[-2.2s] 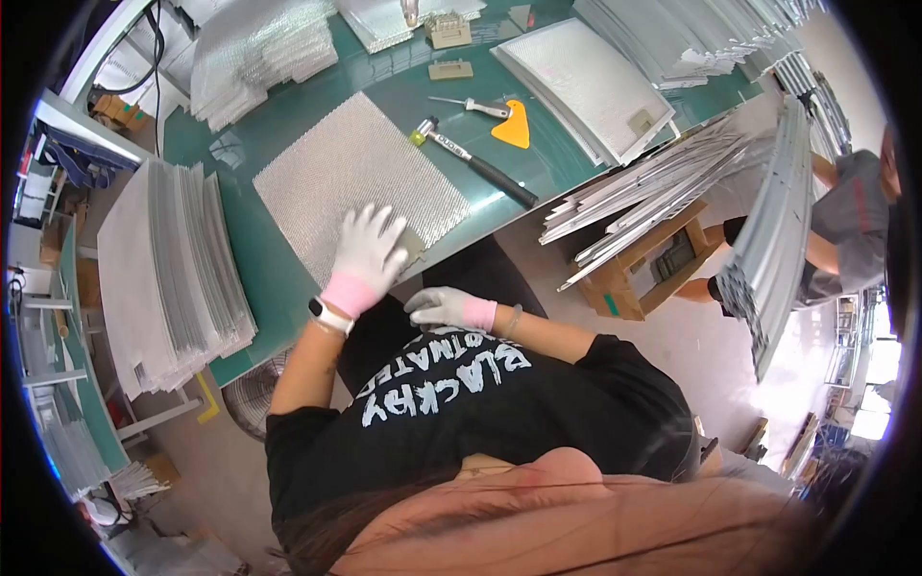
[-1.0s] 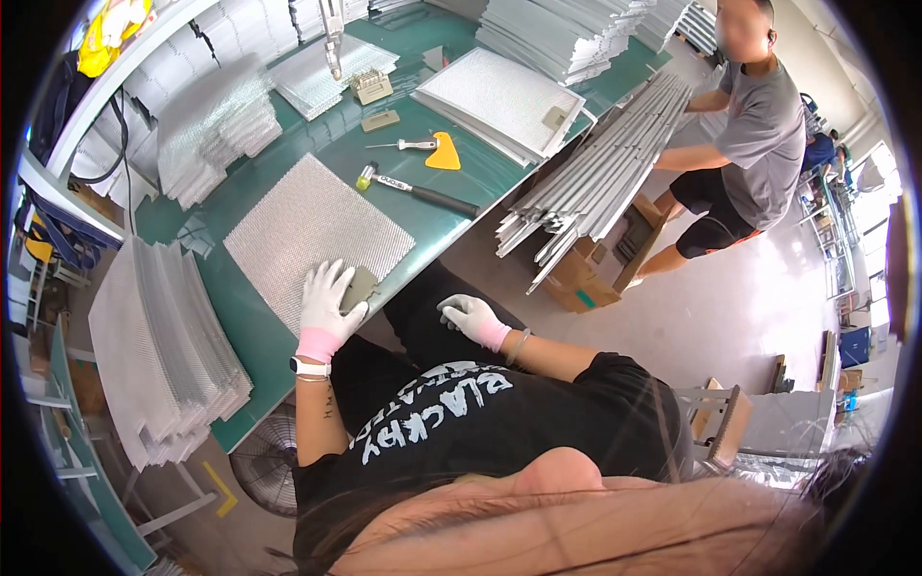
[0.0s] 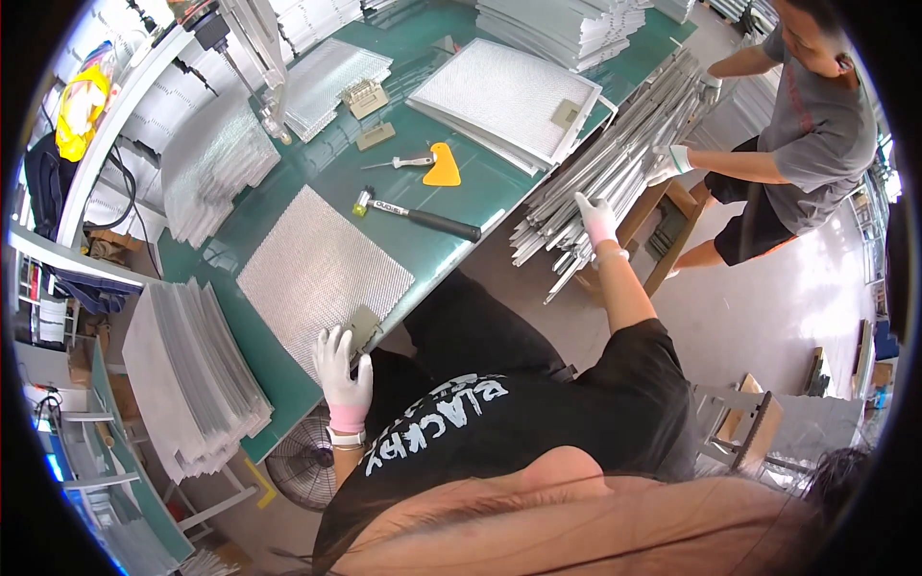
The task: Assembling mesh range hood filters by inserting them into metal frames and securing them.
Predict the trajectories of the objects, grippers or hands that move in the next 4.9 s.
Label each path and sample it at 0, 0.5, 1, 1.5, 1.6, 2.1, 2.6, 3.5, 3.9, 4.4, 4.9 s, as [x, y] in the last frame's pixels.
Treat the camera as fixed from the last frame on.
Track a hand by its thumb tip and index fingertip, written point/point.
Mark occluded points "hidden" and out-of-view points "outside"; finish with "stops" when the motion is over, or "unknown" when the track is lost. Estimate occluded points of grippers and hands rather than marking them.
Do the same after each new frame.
mesh filter panel with latch: [324, 276] [324, 276] [324, 276] [324, 276] [324, 276] [324, 276] [324, 276] [324, 276] [324, 276] [311, 311] [291, 273]
aluminum frame strip: hidden hidden hidden [543, 226] [540, 224] [489, 239] [525, 285] [438, 306] [434, 321] [414, 313] [410, 295]
left hand: [363, 359]/[348, 334] [378, 355]/[370, 329] [399, 356]/[393, 332] [464, 321]/[454, 284] [450, 326]/[448, 287] [234, 421]/[258, 396] [218, 407]/[256, 409] [310, 385]/[313, 374] [382, 379]/[381, 365] [362, 338]/[387, 315] [373, 285]/[372, 272]
right hand: [576, 197]/[591, 204] [569, 205]/[575, 209] [571, 219]/[577, 224] [463, 292]/[472, 296] [454, 299]/[458, 306] [553, 183]/[537, 180] [589, 135]/[572, 133] [363, 177]/[365, 187] [357, 259]/[359, 264] [407, 314]/[397, 274] [399, 293]/[382, 265]

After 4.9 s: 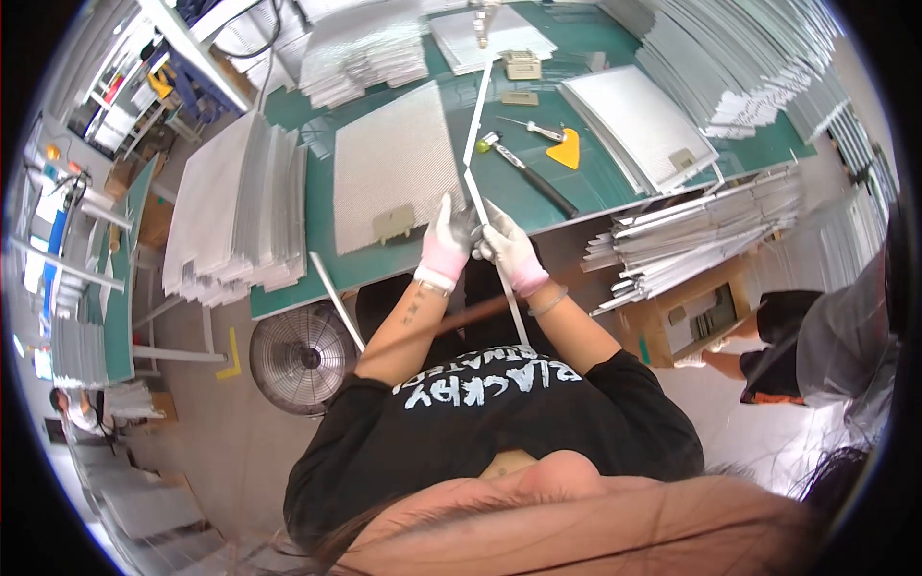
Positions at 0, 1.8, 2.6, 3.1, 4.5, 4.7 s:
mesh filter panel with latch: [396, 166] [411, 166] [417, 131] [303, 52] [384, 85] [404, 132]
aluminum frame strip: [490, 238] [520, 239] [538, 253] [455, 254] [408, 202] [415, 212]
left hand: [462, 212]/[465, 204] [486, 257]/[500, 249] [367, 239]/[336, 206] [246, 216]/[243, 199] [305, 158]/[298, 142] [339, 193]/[332, 180]
right hand: [483, 229]/[479, 201] [474, 185]/[473, 186] [509, 186]/[502, 183] [442, 115]/[450, 121] [500, 74]/[496, 59] [496, 117]/[493, 100]

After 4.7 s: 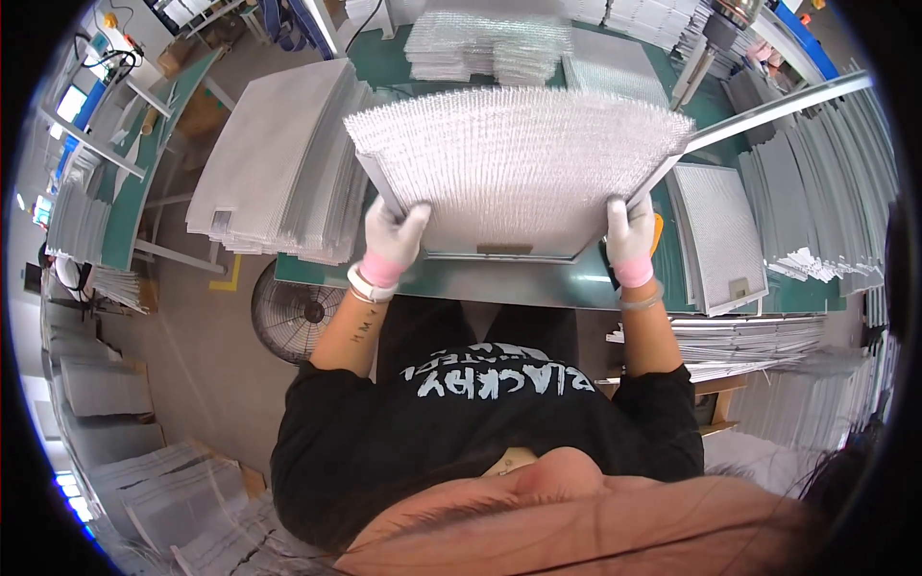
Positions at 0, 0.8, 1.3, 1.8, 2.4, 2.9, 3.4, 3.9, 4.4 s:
mesh filter panel with latch: [516, 166] [513, 212] [510, 211] [493, 219] [486, 205] [479, 204] [491, 185] [438, 166] [456, 160]
aluminum frame strip: [497, 258] [496, 250] [505, 255] [486, 270] [472, 280] [470, 281] [483, 267] [484, 231] [506, 231]
black-handled mallet: [608, 262] [608, 262] [608, 262] [608, 262] [608, 262] [608, 262] [608, 262] [647, 247] [693, 228]
left hand: [423, 203]/[419, 184] [405, 201]/[409, 199] [407, 198]/[407, 187] [419, 173]/[412, 161] [417, 144]/[369, 116] [390, 144]/[368, 116] [358, 136]/[340, 111] [599, 204]/[620, 194] [602, 200]/[586, 177]
right hand: [613, 195]/[616, 172] [646, 199]/[648, 186] [647, 199]/[673, 151] [615, 183]/[568, 146] [575, 165]/[513, 129] [568, 163]/[503, 128] [651, 169]/[648, 133] [647, 276]/[648, 250] [717, 289]/[721, 240]

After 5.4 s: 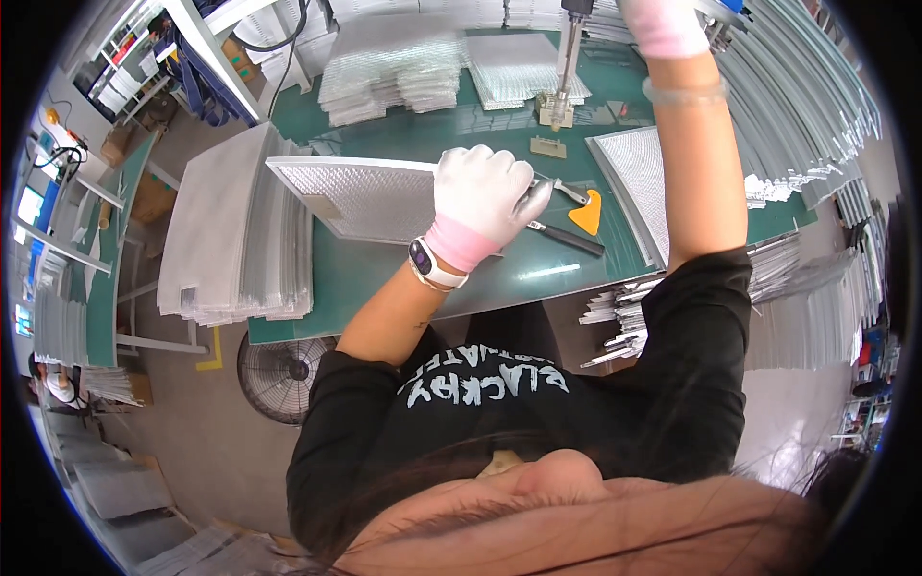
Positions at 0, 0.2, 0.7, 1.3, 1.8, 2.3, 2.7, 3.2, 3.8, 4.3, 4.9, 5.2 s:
mesh filter panel with latch: [396, 199] [389, 196] [389, 166] [451, 267] [440, 298] [471, 283] [470, 289] [472, 285] [477, 293] [471, 298] [498, 290] [585, 231]
aluminum frame strip: [396, 242] [385, 245] [362, 129] [563, 254] [538, 291] [574, 288] [565, 283] [570, 284] [573, 294] [567, 295] [594, 297] [677, 271]
black-handled mallet: [555, 233] [555, 233] [555, 233] [564, 242] [568, 247] [743, 242] [726, 245] [623, 234] [694, 284] [692, 280] [632, 245] [632, 245]
electric screw gun with feeder arm: [573, 36] [545, 32] [562, 23] stops
left hand: [536, 189]/[511, 191] [540, 185]/[515, 180] [475, 221]/[457, 203] [327, 172]/[346, 198] [329, 235]/[337, 247] [361, 210]/[370, 228] [363, 221]/[371, 236] [349, 220]/[358, 238] [373, 219]/[379, 233] [369, 225]/[375, 238] [369, 215]/[376, 232] [420, 167]/[448, 157]
right hand: outside outside [613, 110]/[621, 71] [549, 248]/[546, 237] [581, 276]/[577, 248] [728, 271]/[741, 253] [719, 268]/[728, 251] [615, 278]/[617, 251] [674, 333]/[685, 307] [670, 329]/[679, 303] [587, 318]/[592, 275] [667, 275]/[683, 257]

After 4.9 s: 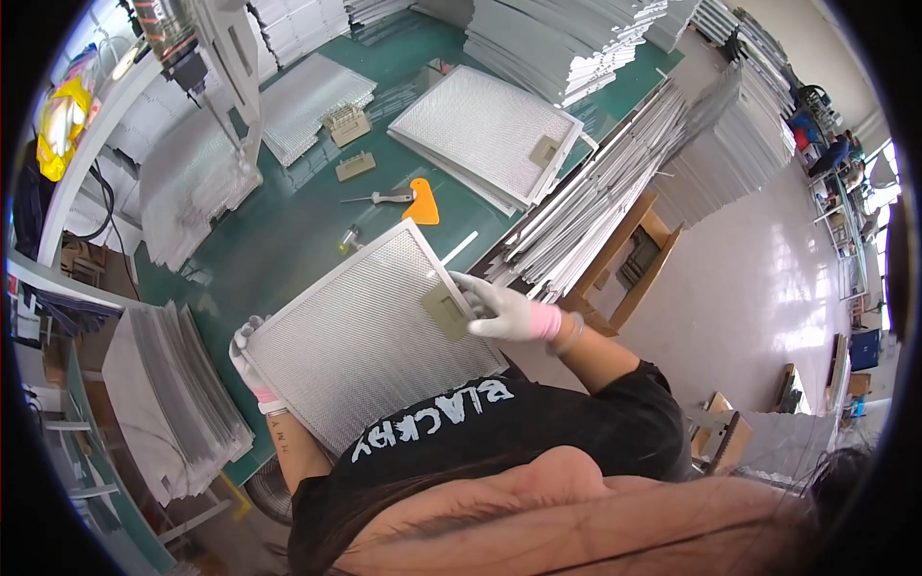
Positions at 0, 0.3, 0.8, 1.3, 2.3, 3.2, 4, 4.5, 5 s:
mesh filter panel with latch: [375, 336] [433, 223] [497, 124] stops
aluminum frame strip: [460, 295] [550, 205] [576, 143] [561, 157] stops
notched mesh sheet: hidden [141, 415] [141, 415] [183, 395] [291, 345] [283, 315] [283, 315] [293, 305] [295, 306]
notched mesh sheet: hidden hidden hidden hidden hidden [185, 180] [280, 284] [295, 295] [298, 302]
left hand: [235, 336]/[247, 349] [246, 270]/[269, 240] [192, 431]/[165, 423] [188, 386]/[173, 380] [357, 397]/[331, 381] [313, 352]/[278, 330] [281, 369]/[246, 361] [293, 363]/[258, 356] [293, 366]/[259, 360]
right hand: [472, 313]/[456, 266] [541, 215]/[551, 186] [570, 139]/[580, 129] [484, 197]/[483, 180] [378, 287]/[367, 259] [206, 128]/[203, 112] [358, 282]/[344, 255] [357, 296]/[344, 270] [358, 300]/[344, 274]

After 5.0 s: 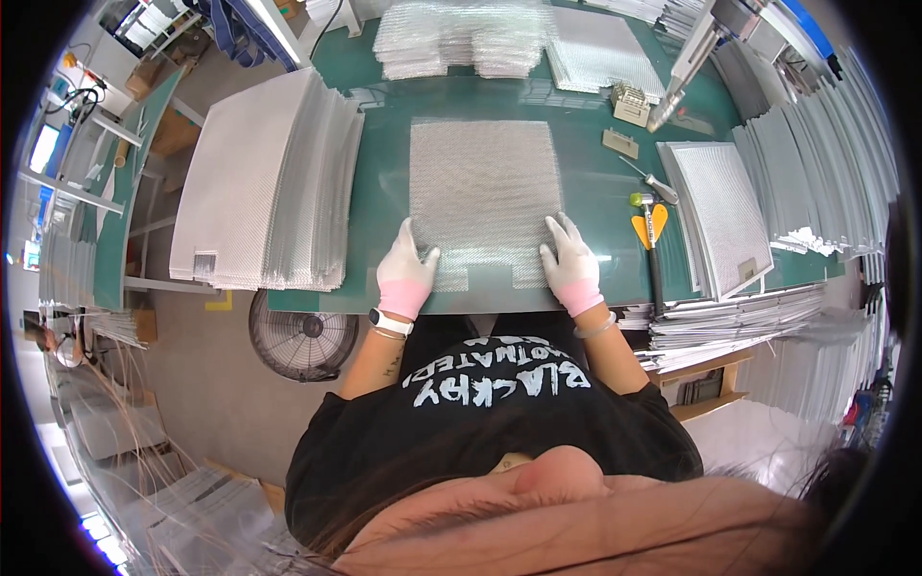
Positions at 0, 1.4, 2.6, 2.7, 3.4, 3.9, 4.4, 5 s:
notched mesh sheet: [484, 204] [507, 192] hidden hidden hidden hidden hidden hidden
notched mesh sheet: [484, 202] [507, 192] hidden hidden hidden hidden hidden hidden
notched mesh sheet: [602, 52] [615, 46] [597, 89] [536, 96] [497, 174] [493, 188] [491, 214] [491, 214]
beige plastic latch: [621, 143] [621, 143] [621, 143] [621, 143] [621, 143] [621, 143] [615, 140] [510, 334]
left hand: [435, 250]/[407, 219] [441, 242]/[438, 205] [478, 195]/[479, 167] [453, 199]/[451, 167] [460, 224]/[421, 176] [460, 235]/[426, 192] [456, 245]/[438, 197] [460, 314]/[473, 319]
right hand: [545, 248]/[551, 218] [625, 59]/[644, 61] [529, 253]/[585, 188] [563, 264]/[592, 211] [559, 244]/[587, 197] [554, 249]/[576, 208] [614, 145]/[618, 127] [520, 333]/[519, 323]

